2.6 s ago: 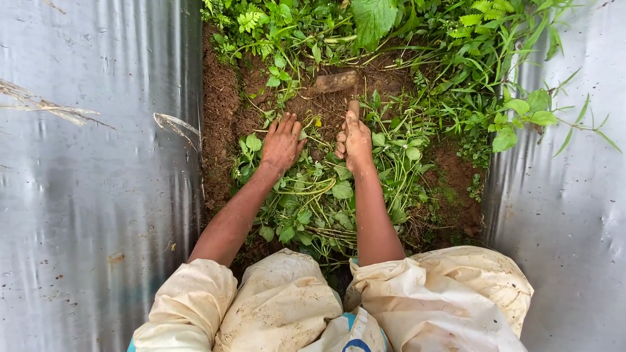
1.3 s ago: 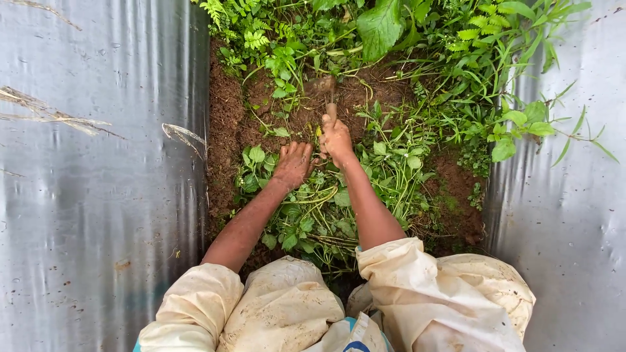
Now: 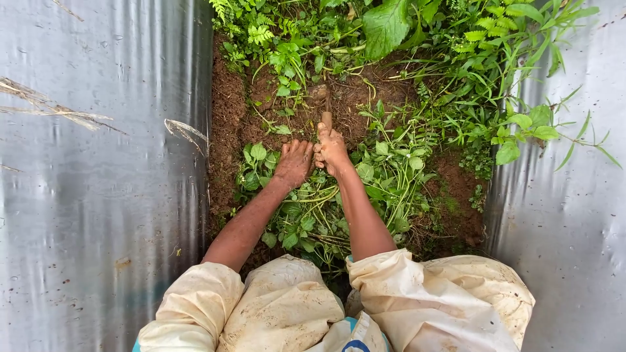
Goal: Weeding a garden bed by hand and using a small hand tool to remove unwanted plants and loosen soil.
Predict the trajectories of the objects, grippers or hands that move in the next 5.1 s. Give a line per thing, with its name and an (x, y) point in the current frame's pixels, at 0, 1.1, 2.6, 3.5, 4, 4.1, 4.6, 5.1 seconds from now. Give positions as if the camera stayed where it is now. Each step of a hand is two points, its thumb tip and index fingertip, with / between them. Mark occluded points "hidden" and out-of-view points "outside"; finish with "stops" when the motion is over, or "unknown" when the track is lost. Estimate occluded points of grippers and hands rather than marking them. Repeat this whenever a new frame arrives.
small hand hoe with wooden handle: (327, 111) (357, 95) (369, 90) (368, 95) (352, 109) (372, 97) (359, 106) (403, 125)
left hand: (317, 165)/(312, 151) (319, 162)/(314, 150) (302, 124)/(308, 121) (314, 136)/(314, 135) (318, 141)/(318, 140) (319, 147)/(318, 147) (343, 185)/(343, 175) (360, 271)/(374, 201)
right hand: (321, 123)/(320, 135) (351, 111)/(342, 123) (356, 109)/(348, 117) (355, 109)/(350, 127) (353, 119)/(357, 137) (366, 107)/(363, 122) (354, 113)/(350, 135) (397, 134)/(391, 149)

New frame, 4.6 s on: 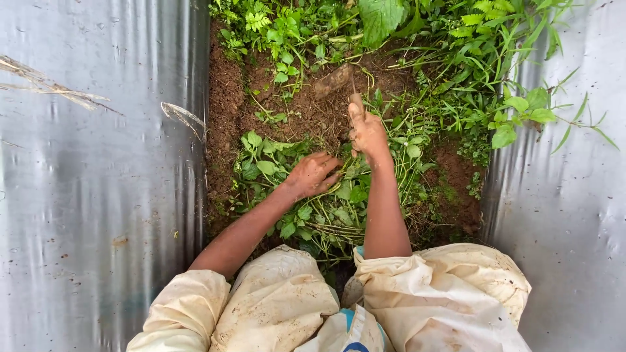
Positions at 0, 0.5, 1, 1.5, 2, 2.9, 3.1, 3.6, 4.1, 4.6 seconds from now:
small hand hoe with wooden handle: (355, 95) (401, 115) (385, 143) (387, 150) (362, 142) (455, 122) (452, 125) (410, 138) (423, 100) (374, 128)
bunch of pulled leafy weeds: (323, 191) (323, 187) (332, 182) (338, 170) (333, 154) (351, 157) (331, 155) (323, 157) (314, 160) (318, 156)
left hand: (339, 175)/(340, 165) (356, 259)/(371, 190) (339, 192)/(361, 161) (337, 194)/(357, 144) (309, 171)/(327, 144) (402, 125)/(384, 88) (416, 138)/(399, 99) (377, 149)/(374, 150) (354, 210)/(360, 178) (317, 193)/(347, 154)
right hand: (350, 101)/(347, 124) (395, 124)/(388, 139) (379, 155)/(382, 172) (379, 167)/(383, 179) (353, 165)/(358, 176) (440, 135)/(423, 151) (437, 136)/(423, 151) (409, 146)/(407, 160) (417, 105)/(400, 116) (370, 138)/(363, 153)

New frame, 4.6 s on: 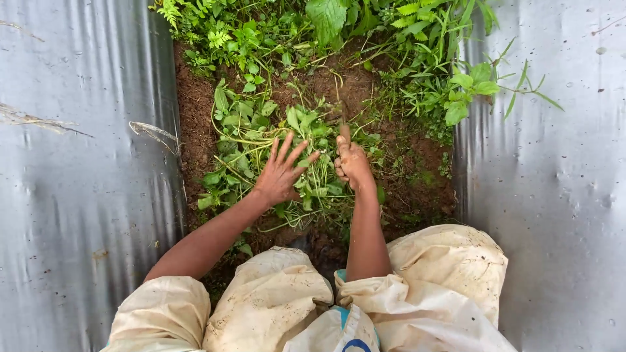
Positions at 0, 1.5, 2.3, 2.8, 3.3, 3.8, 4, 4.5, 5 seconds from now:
small hand hoe with wooden handle: (344, 124) (255, 122) (322, 143) (339, 143) (333, 134) (391, 83) (321, 99) (344, 149) (336, 181)
bunch of pulled leafy weeds: (291, 156) (297, 164) (301, 174) (310, 166) (307, 161) (310, 164) (300, 161) (314, 167) (315, 189)
left hand: (298, 193)/(320, 152) (312, 215)/(312, 168) (282, 231)/(322, 193) (289, 193)/(320, 157) (287, 174)/(312, 158) (288, 174)/(310, 158) (289, 174)/(314, 157) (296, 184)/(317, 157) (289, 188)/(314, 172)
right hand: (341, 134)/(337, 150) (257, 137)/(269, 142) (319, 164)/(326, 171) (331, 159)/(338, 168) (335, 148)/(343, 164) (382, 103)/(371, 115) (328, 116)/(337, 125) (337, 153)/(343, 168) (328, 185)/(329, 213)

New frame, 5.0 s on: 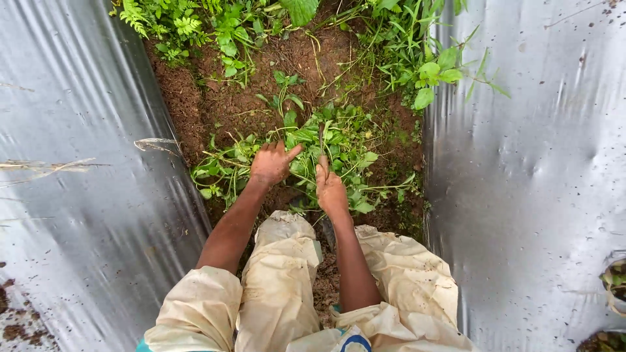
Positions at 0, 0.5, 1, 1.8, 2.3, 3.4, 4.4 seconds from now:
small hand hoe with wooden handle: (323, 156) (378, 248) outside outside outside outside outside
bunch of pulled leafy weeds: (305, 161) (325, 234) outside outside outside outside outside
left hand: (282, 159)/(302, 143) (301, 246)/(340, 224) outside outside outside outside outside
right hand: (316, 164)/(320, 182) (367, 274)/(364, 293) outside outside outside outside outside

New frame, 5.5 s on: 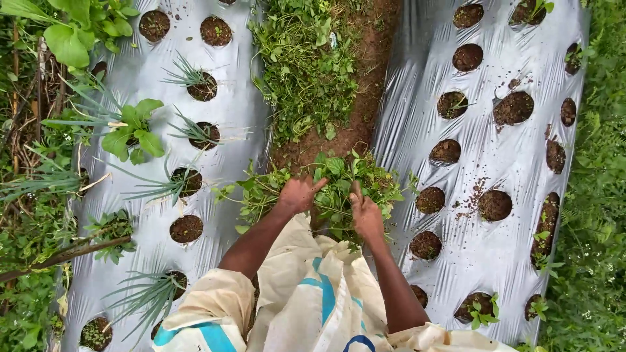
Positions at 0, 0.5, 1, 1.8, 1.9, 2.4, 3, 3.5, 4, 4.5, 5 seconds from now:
small hand hoe with wooden handle: (355, 183) (408, 116) (395, 124) (401, 189) (402, 172) (369, 107) (386, 233) (407, 315) (426, 349) outside outside
bunch of pulled leafy weeds: (318, 191) (304, 145) (304, 107) (304, 107) (304, 107) (304, 107) (304, 107) (304, 107) (304, 107) (304, 107) hidden
left hand: (304, 196)/(323, 181) (287, 122)/(305, 110) (275, 137)/(276, 129) (274, 158)/(273, 152) (282, 153)/(283, 146) (328, 96)/(332, 65) (382, 198)/(385, 195) (391, 273)/(393, 264) (426, 300)/(426, 291) (363, 216)/(362, 212) (383, 287)/(381, 286)
right hand: (352, 196)/(355, 206) (402, 131)/(390, 142) (389, 134)/(380, 146) (396, 194)/(386, 198) (396, 178)/(385, 187) (375, 142)/(353, 133) (382, 254)/(366, 252) (401, 329)/(384, 326) outside/(398, 346) outside outside

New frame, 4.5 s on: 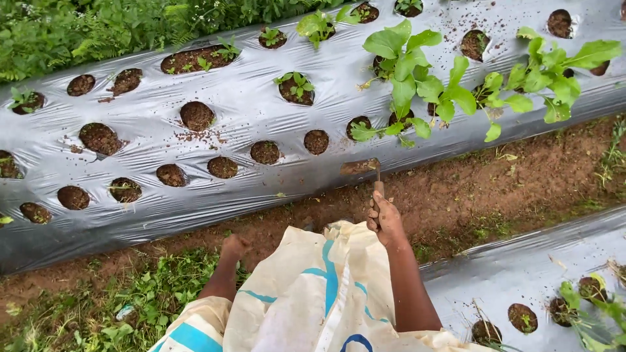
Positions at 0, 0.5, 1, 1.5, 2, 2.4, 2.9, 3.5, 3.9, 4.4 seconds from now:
small hand hoe with wooden handle: (379, 182) (439, 207) (502, 235) (504, 268) (513, 276) (554, 260) outside outside outside outside
left hand: (252, 241)/(250, 240) (302, 203)/(302, 203) (382, 185)/(384, 178) (427, 177)/(426, 172) (498, 144)/(499, 141) (563, 149)/(554, 145) outside outside outside (614, 162)/(624, 155)
right hand: (378, 191)/(371, 203) (433, 214)/(423, 222) (503, 251)/(485, 250) (498, 269)/(489, 272) (510, 274)/(511, 275) (553, 260)/(546, 261) outside/(620, 242) outside outside outside

